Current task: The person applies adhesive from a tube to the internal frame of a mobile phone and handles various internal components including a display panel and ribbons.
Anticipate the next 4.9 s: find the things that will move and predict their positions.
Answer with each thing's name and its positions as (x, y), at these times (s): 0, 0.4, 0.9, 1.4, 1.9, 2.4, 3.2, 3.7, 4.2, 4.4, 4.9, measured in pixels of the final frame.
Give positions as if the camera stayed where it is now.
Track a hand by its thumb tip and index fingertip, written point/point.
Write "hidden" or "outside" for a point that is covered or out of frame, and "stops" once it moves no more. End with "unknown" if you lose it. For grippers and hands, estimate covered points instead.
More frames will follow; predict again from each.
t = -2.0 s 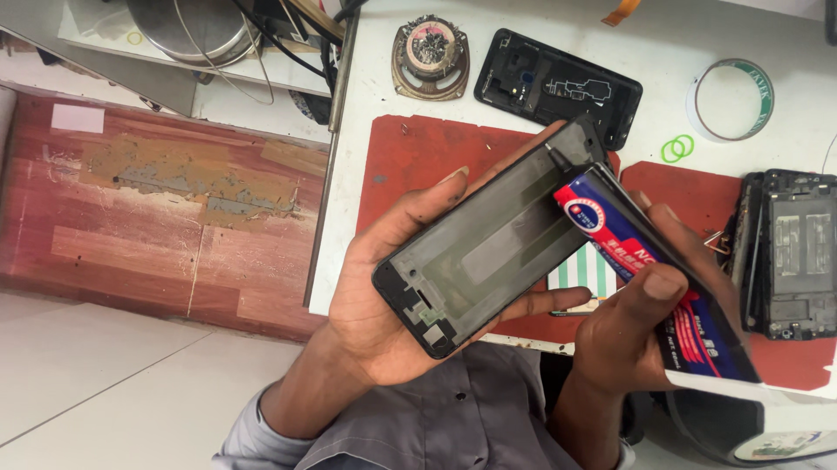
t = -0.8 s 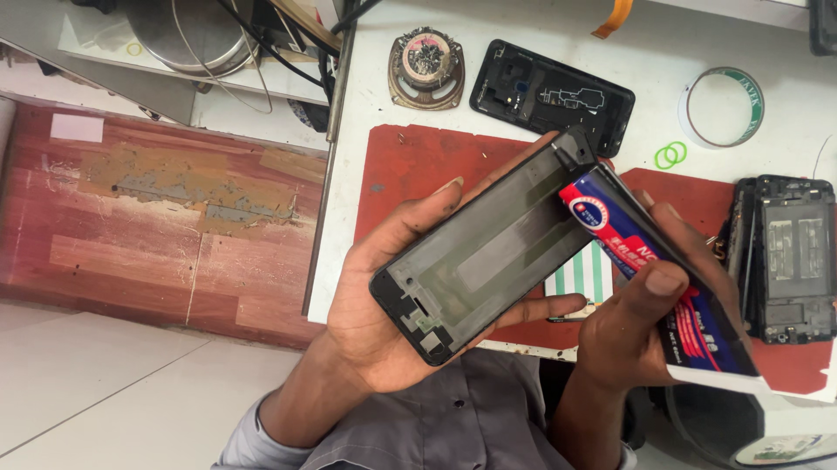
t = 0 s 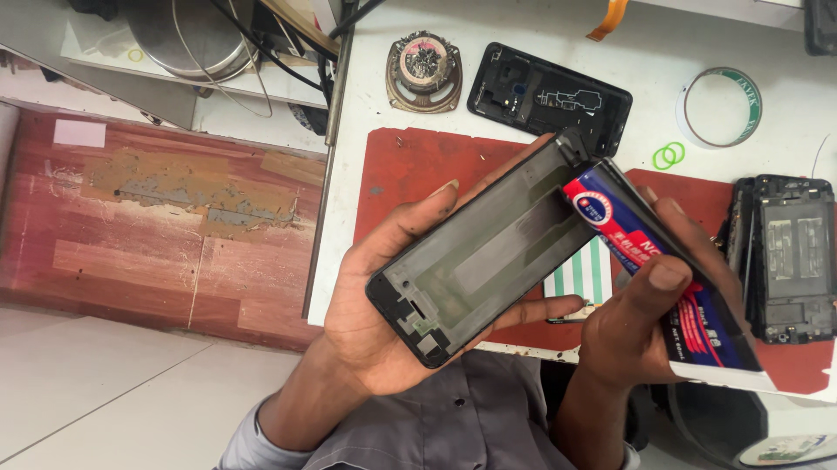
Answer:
right hand: (672, 269)/(680, 220) (671, 273)/(675, 224) (679, 270)/(680, 226) (677, 263)/(682, 221) (680, 261)/(684, 221) (682, 260)/(688, 221) (681, 262)/(690, 220) (680, 262)/(686, 223) (690, 264)/(700, 227) (686, 266)/(696, 227) (682, 267)/(688, 225)

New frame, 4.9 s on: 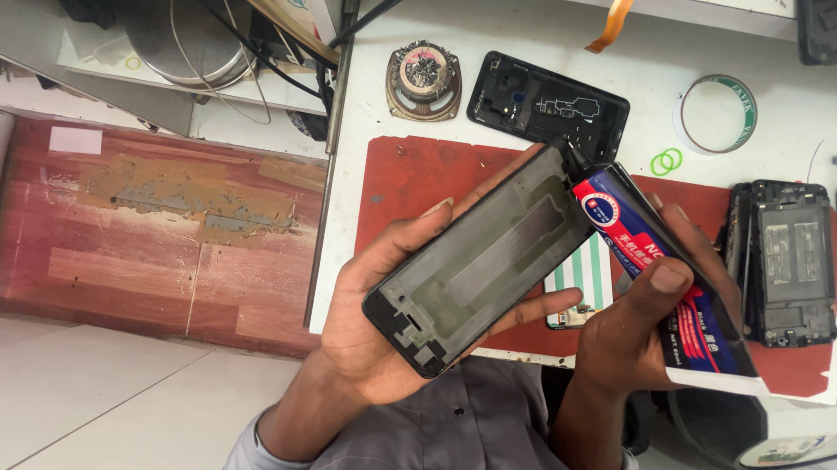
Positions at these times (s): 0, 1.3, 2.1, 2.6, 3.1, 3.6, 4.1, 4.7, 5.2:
blue and red adhesive tube: (660, 272) (659, 274) (655, 276) (656, 275) (654, 280) (655, 283) (669, 291) (666, 285) (663, 287)
left hand: (438, 200)/(533, 169) (432, 211)/(519, 170) (435, 213)/(516, 163) (438, 216)/(520, 158) (434, 214)/(519, 157) (436, 216)/(521, 159) (433, 208)/(520, 152) (436, 211)/(527, 153) (438, 211)/(528, 153)
right hand: (677, 272)/(683, 230) (674, 271)/(682, 229) (669, 272)/(679, 233) (670, 271)/(678, 232) (668, 274)/(675, 242) (671, 280)/(677, 244) (688, 286)/(691, 251) (681, 286)/(691, 250) (680, 285)/(684, 245)

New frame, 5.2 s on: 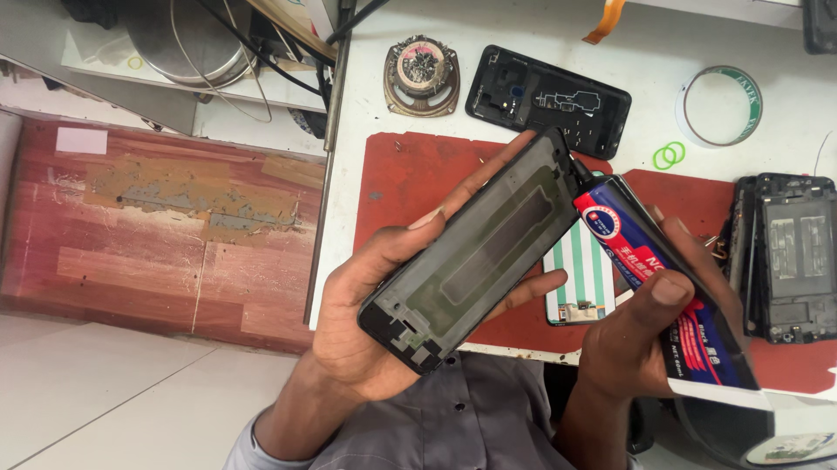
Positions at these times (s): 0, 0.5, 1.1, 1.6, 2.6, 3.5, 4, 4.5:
black phone mid-frame: (469, 249) (469, 249) (466, 249) (466, 248) (468, 247) (469, 249) (447, 244) (397, 214)
blue and red adhesive tube: (662, 283) (665, 288) (660, 289) (659, 286) (665, 287) (729, 277) (740, 204) (567, 201)
left hand: (426, 211)/(520, 150) (423, 212)/(517, 148) (421, 211)/(516, 150) (421, 212)/(516, 148) (421, 208)/(515, 145) (409, 201)/(511, 162) (361, 209)/(476, 168) (295, 192)/(396, 154)
right hand: (678, 282)/(683, 240) (681, 289)/(685, 244) (674, 290)/(677, 245) (673, 288)/(679, 244) (680, 287)/(684, 247) (783, 281)/(738, 234) (724, 236)/(703, 206) (611, 226)/(566, 222)

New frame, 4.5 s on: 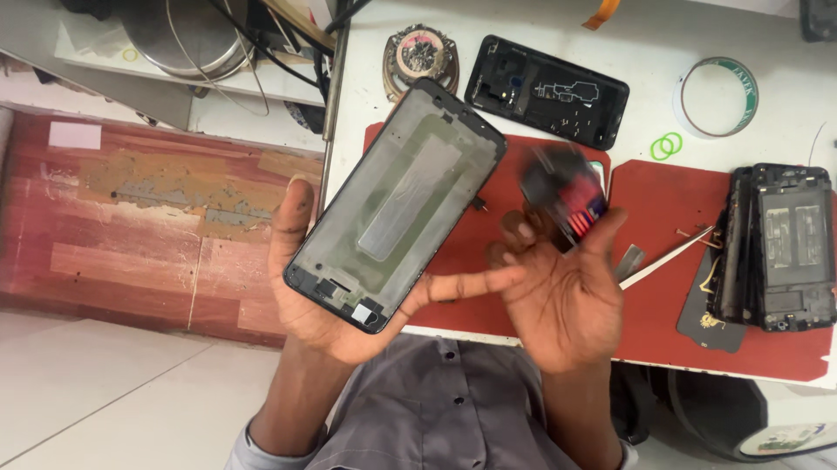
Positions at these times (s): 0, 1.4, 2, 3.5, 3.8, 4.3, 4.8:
black phone mid-frame: (395, 205) (416, 223) (442, 223) (450, 216) stops
blue and red adhesive tube: (565, 193) (474, 273) (498, 273) (508, 267) stops
black adhesive cap with pin: (479, 204) hidden (635, 240) (627, 262) stops
left hand: (291, 182)/(394, 143) (328, 198)/(463, 169) (356, 194)/(495, 172) (371, 183)/(503, 164) stops
right hand: (609, 217)/(564, 214) (493, 230)/(496, 201) (628, 248)/(649, 222) (639, 262)/(638, 242) stops

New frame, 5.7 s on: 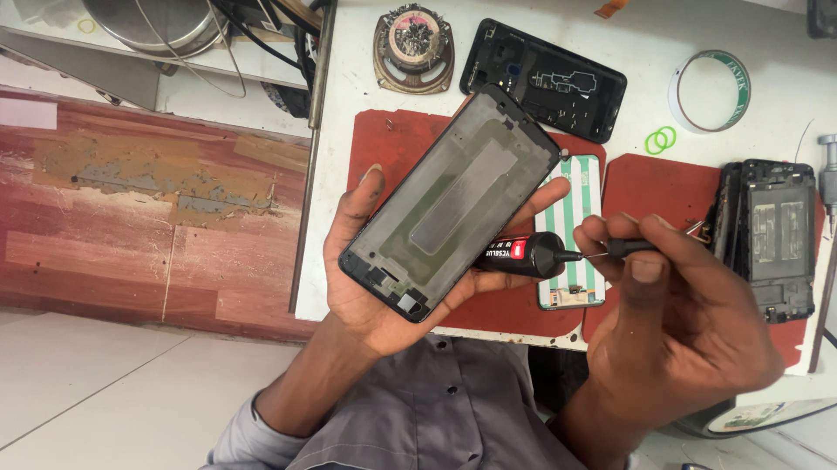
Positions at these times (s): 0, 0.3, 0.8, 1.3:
black phone mid-frame: (449, 204) (449, 204) (448, 203) (432, 198)
blue and red adhesive tube: (510, 255) (509, 253) (507, 253) (498, 241)
black adhesive cap with pin: (629, 248) (621, 253) (574, 254) (559, 240)
left hand: (371, 167)/(504, 152) (373, 169)/(503, 157) (370, 165)/(504, 151) (345, 165)/(479, 139)
right hand: (644, 244)/(645, 231) (637, 255)/(648, 235) (569, 249)/(599, 236) (527, 256)/(583, 211)

